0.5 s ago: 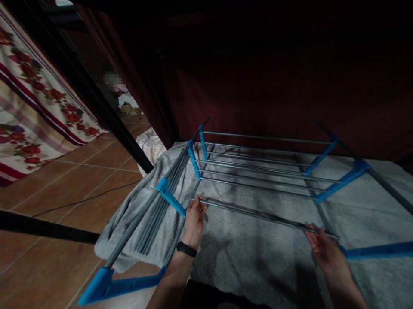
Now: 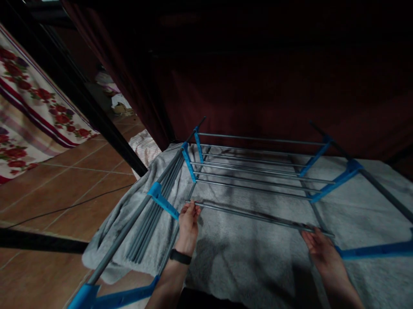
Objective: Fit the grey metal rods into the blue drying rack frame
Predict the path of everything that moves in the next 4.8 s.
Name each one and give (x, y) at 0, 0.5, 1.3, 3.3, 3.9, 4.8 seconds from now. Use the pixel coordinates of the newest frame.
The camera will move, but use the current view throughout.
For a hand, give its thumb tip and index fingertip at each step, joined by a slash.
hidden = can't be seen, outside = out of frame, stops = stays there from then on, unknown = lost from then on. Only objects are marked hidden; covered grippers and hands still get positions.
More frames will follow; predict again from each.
grey metal rod: (255, 215) (253, 214) (246, 209) (256, 216) (257, 217) (252, 215)
left hand: (196, 199)/(191, 206) (193, 199)/(189, 205) (190, 199)/(189, 200) (196, 211)/(199, 203) (197, 211)/(201, 204) (195, 208)/(199, 203)

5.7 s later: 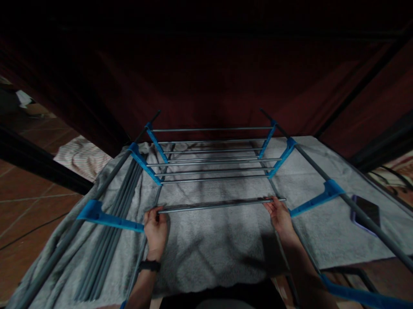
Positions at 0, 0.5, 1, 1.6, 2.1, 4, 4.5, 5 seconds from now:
grey metal rod: (218, 205) (219, 206) (217, 204) (212, 202) (212, 195) (213, 182) (215, 180) (211, 178)
left hand: (161, 214)/(163, 210) (164, 214)/(159, 209) (163, 210)/(156, 209) (164, 209)/(162, 209) (166, 207)/(162, 207) (168, 201)/(166, 200) (170, 200)/(167, 199) (165, 195)/(161, 196)
right hand: (272, 196)/(275, 200) (271, 195)/(274, 201) (270, 196)/(275, 201) (267, 193)/(274, 197) (268, 181)/(275, 183) unknown

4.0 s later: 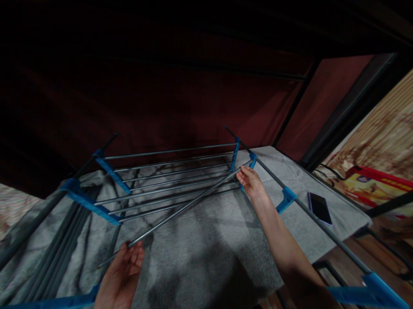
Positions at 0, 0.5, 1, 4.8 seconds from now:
grey metal rod: (187, 207) (188, 206) (184, 204) (208, 222)
left hand: (130, 245)/(127, 246) (131, 244)/(127, 244) (124, 239)/(118, 243) (132, 261)/(140, 245)

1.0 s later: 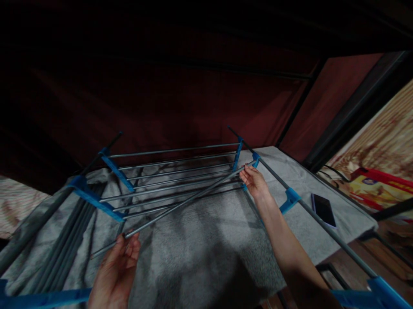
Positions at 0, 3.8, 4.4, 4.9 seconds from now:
grey metal rod: (186, 203) (209, 221) (207, 222) (205, 223)
left hand: (127, 236)/(121, 239) (135, 258)/(142, 243) (133, 258)/(138, 246) (129, 260)/(133, 249)

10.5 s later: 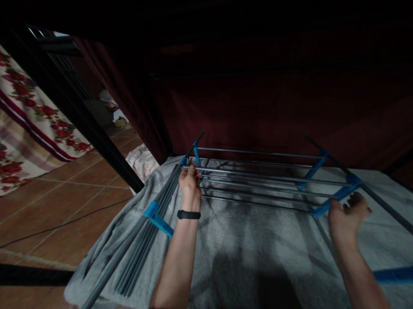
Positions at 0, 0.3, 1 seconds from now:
left hand: (195, 163)/(192, 168) (197, 164)/(193, 172) (189, 165)/(181, 160)
right hand: (327, 201)/(344, 195) (260, 195)/(255, 182) (234, 176)/(223, 171)

